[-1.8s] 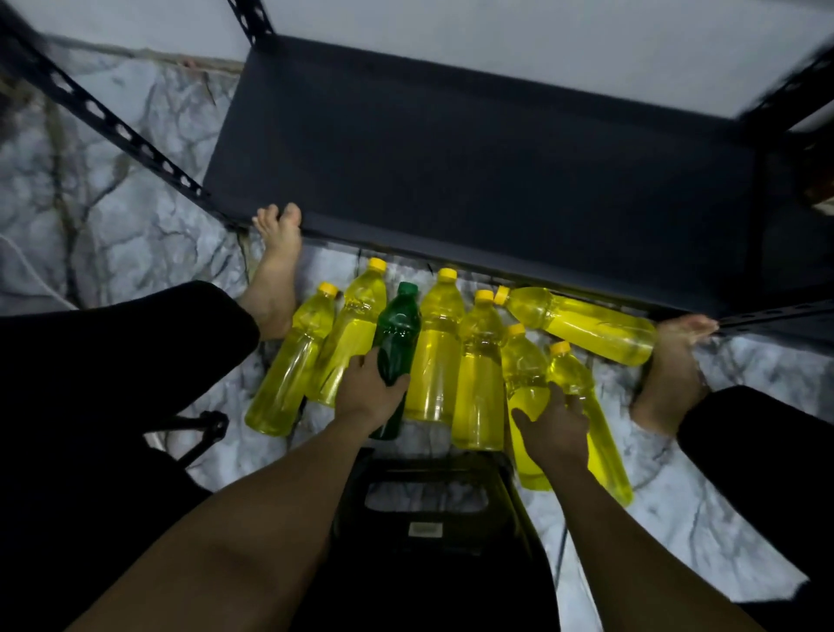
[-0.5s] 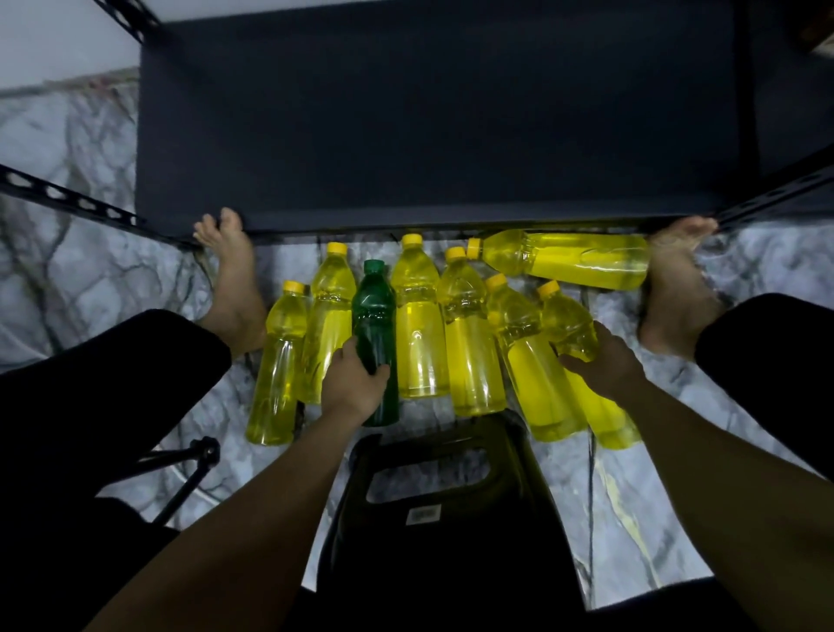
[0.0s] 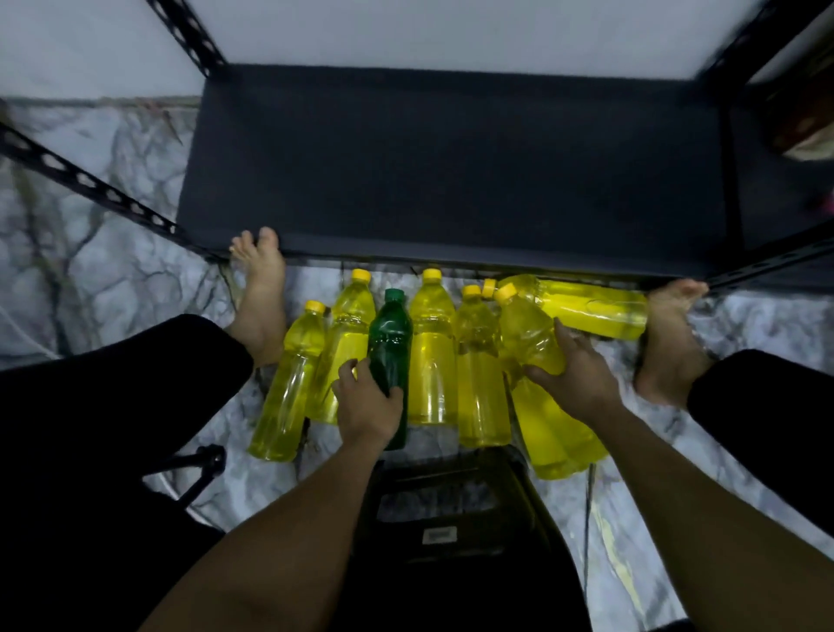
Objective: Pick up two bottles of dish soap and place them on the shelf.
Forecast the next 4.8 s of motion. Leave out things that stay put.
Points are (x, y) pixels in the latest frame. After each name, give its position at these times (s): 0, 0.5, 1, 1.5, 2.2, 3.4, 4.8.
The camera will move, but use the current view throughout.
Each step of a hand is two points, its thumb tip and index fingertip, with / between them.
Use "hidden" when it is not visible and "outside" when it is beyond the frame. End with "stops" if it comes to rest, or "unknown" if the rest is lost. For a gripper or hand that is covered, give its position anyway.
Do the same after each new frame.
yellow dish soap bottle: (289, 383) (295, 370) (300, 361) (304, 364) (427, 263) hidden hidden
yellow dish soap bottle: (550, 375) (518, 392) (520, 392) (521, 396) (562, 357) hidden hidden
left hand: (395, 386)/(366, 362) (307, 383)/(266, 392) (310, 404)/(267, 368) (319, 385)/(268, 368) (448, 358)/(404, 290) unknown
right hand: (524, 367)/(560, 318) (498, 379)/(536, 346) (499, 380)/(535, 347) (498, 382)/(534, 347) (524, 324)/(596, 222) unknown

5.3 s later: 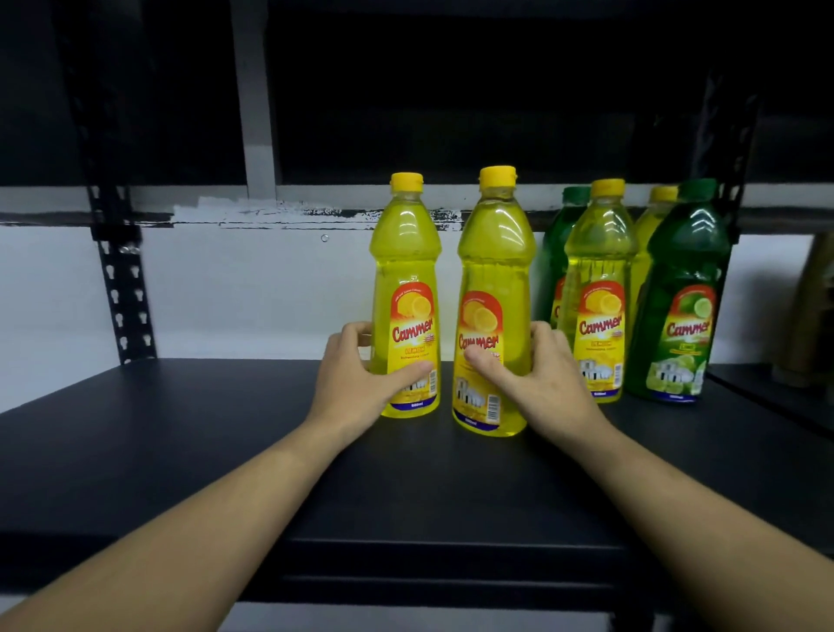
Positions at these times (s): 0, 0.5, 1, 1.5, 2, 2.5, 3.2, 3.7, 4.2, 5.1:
yellow dish soap bottle: (405, 297) (406, 297) (407, 297) (408, 294) (459, 305) (610, 316) (663, 313) (658, 310) (660, 309) (664, 300)
yellow dish soap bottle: (494, 304) (495, 300) (499, 301) (503, 301) (590, 310) (761, 326) (753, 317) (743, 311) (731, 311) (719, 302)
left hand: (431, 362)/(383, 327) (429, 360)/(384, 326) (425, 358)/(373, 300) (452, 348)/(386, 269) (484, 369)/(421, 278) (634, 395)/(546, 285) (639, 402)/(596, 288) (637, 421)/(596, 296) (651, 411)/(600, 294) (662, 391)/(612, 292)
right hand: (470, 350)/(505, 325) (474, 355)/(498, 328) (460, 367)/(523, 303) (461, 370)/(536, 284) (544, 394)/(624, 304) (707, 418)/(774, 345) (703, 396)/(751, 354) (697, 396)/(747, 357) (697, 399)/(745, 356) (694, 382)/(779, 337)

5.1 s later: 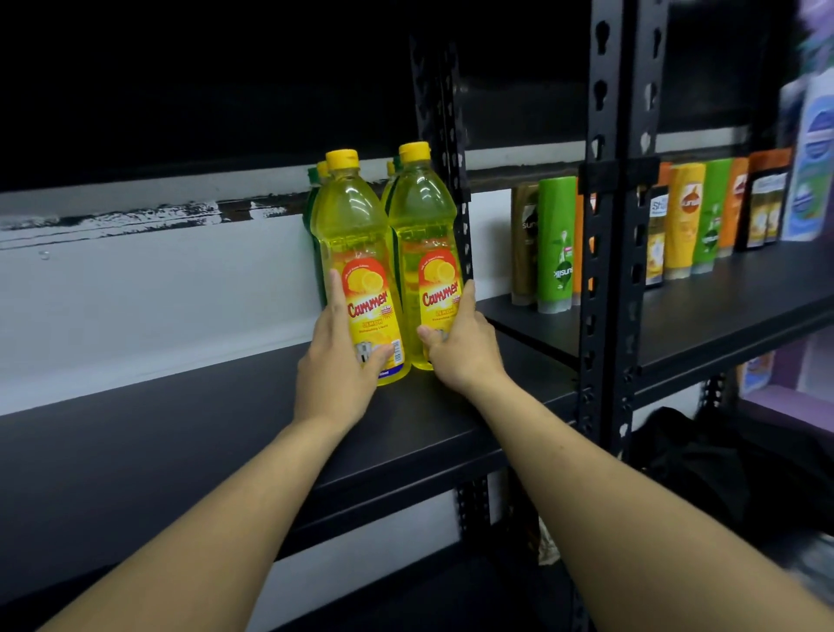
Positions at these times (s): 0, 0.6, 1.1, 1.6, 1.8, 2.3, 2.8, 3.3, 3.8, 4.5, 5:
left hand: (391, 341)/(329, 268) (391, 352)/(315, 291) (394, 353)/(343, 292) (394, 351)/(330, 283) (395, 351)/(331, 283) (394, 351)/(331, 283) (393, 351)/(327, 283) (392, 350)/(327, 284) (367, 380)/(325, 329) outside outside
right hand: (422, 326)/(474, 277) (415, 337)/(476, 272) (416, 336)/(472, 267) (417, 336)/(471, 269) (416, 336)/(470, 269) (416, 335)/(468, 270) (415, 336)/(465, 270) (415, 335)/(466, 270) (420, 340)/(454, 291) outside outside

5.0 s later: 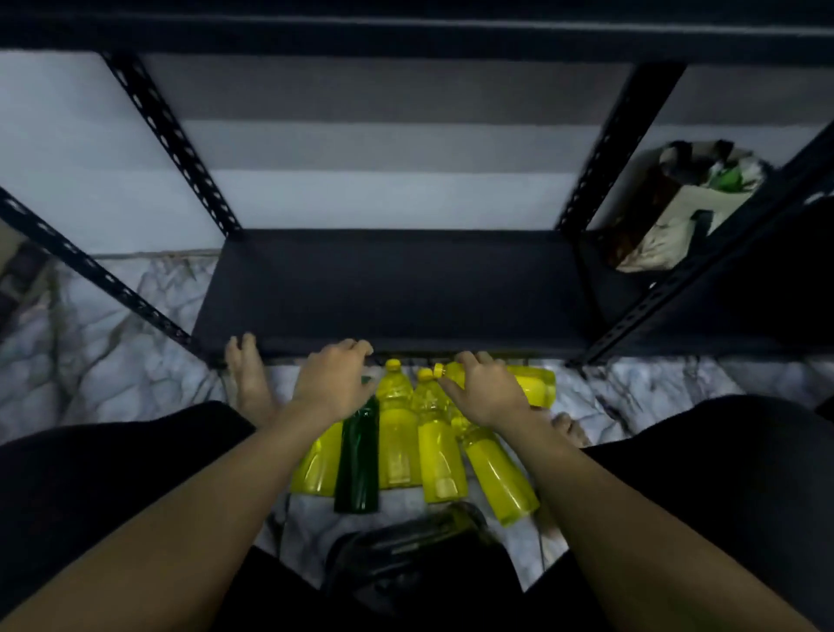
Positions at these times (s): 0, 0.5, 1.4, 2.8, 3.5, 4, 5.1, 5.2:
yellow dish soap bottle: (319, 453) (319, 453) (328, 422) (326, 438) (332, 322) outside outside outside
yellow dish soap bottle: (491, 466) (491, 466) (482, 452) (486, 447) (451, 296) hidden outside outside
left hand: (378, 377)/(370, 351) (375, 438)/(360, 418) (341, 434)/(310, 429) (341, 436)/(297, 447) (348, 346)/(308, 315) outside outside outside
right hand: (442, 378)/(460, 359) (468, 439)/(486, 421) (468, 471)/(500, 428) (470, 463)/(499, 405) (428, 328)/(482, 206) unknown

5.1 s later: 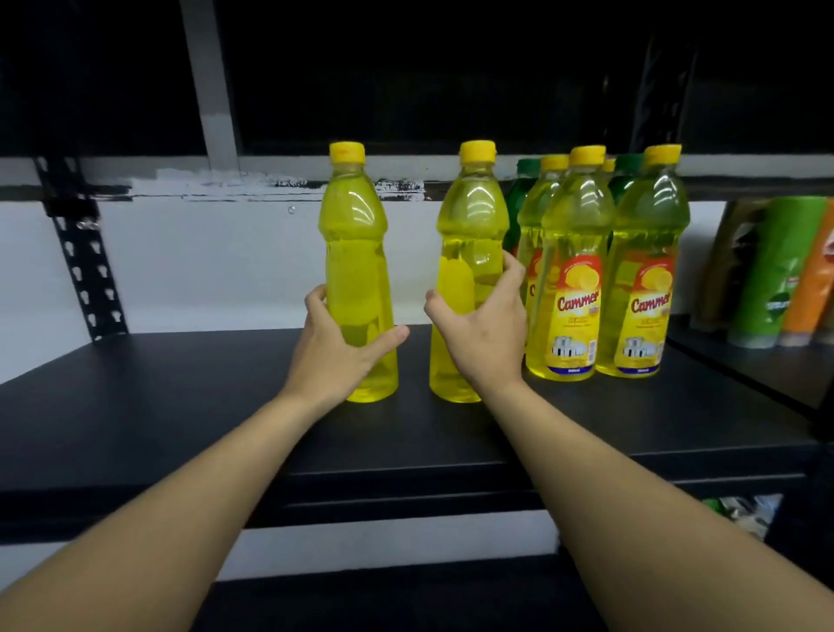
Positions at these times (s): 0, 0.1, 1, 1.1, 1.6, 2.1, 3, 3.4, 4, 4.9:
yellow dish soap bottle: (357, 274) (367, 271) (363, 269) (363, 269) (360, 267) (357, 267) (362, 263) (388, 253) (392, 248) (392, 255)
yellow dish soap bottle: (468, 274) (465, 272) (460, 271) (460, 270) (461, 267) (462, 266) (464, 259) (464, 250) (457, 247) (455, 253)
left hand: (405, 326)/(336, 287) (410, 330)/(343, 294) (401, 334)/(351, 305) (397, 330)/(350, 301) (385, 326)/(356, 303) (375, 328)/(322, 285) (388, 347)/(327, 264) (408, 327)/(357, 255) (412, 318)/(364, 255) (412, 330)/(375, 254)
right hand: (431, 289)/(496, 253) (429, 287)/(491, 253) (429, 305)/(485, 287) (432, 301)/(483, 286) (431, 307)/(491, 285) (440, 310)/(509, 283) (438, 324)/(500, 267) (442, 312)/(497, 261) (439, 313)/(491, 256) (453, 323)/(483, 254)

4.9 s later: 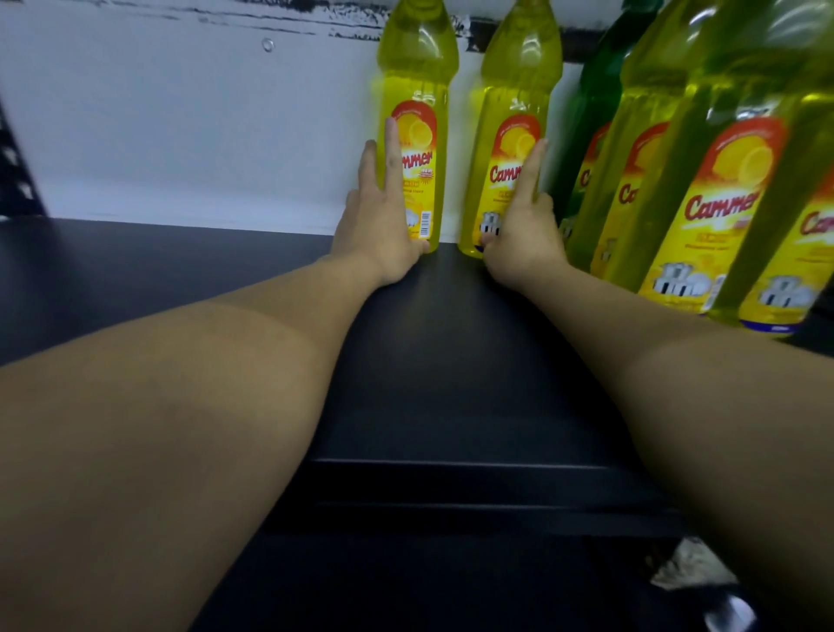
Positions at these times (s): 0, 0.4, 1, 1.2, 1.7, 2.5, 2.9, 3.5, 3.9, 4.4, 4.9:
yellow dish soap bottle: (414, 124) (414, 105) outside outside outside hidden hidden hidden hidden hidden hidden
yellow dish soap bottle: (509, 130) (512, 112) (601, 12) (601, 12) (601, 12) hidden hidden hidden hidden hidden hidden
left hand: (431, 246)/(390, 121) (431, 223)/(382, 118) (412, 367)/(384, 274) (435, 551)/(389, 383) outside outside outside outside outside outside outside
right hand: (490, 241)/(552, 136) (473, 213)/(532, 137) (472, 317)/(490, 229) (510, 538)/(511, 335) outside outside outside outside outside outside outside

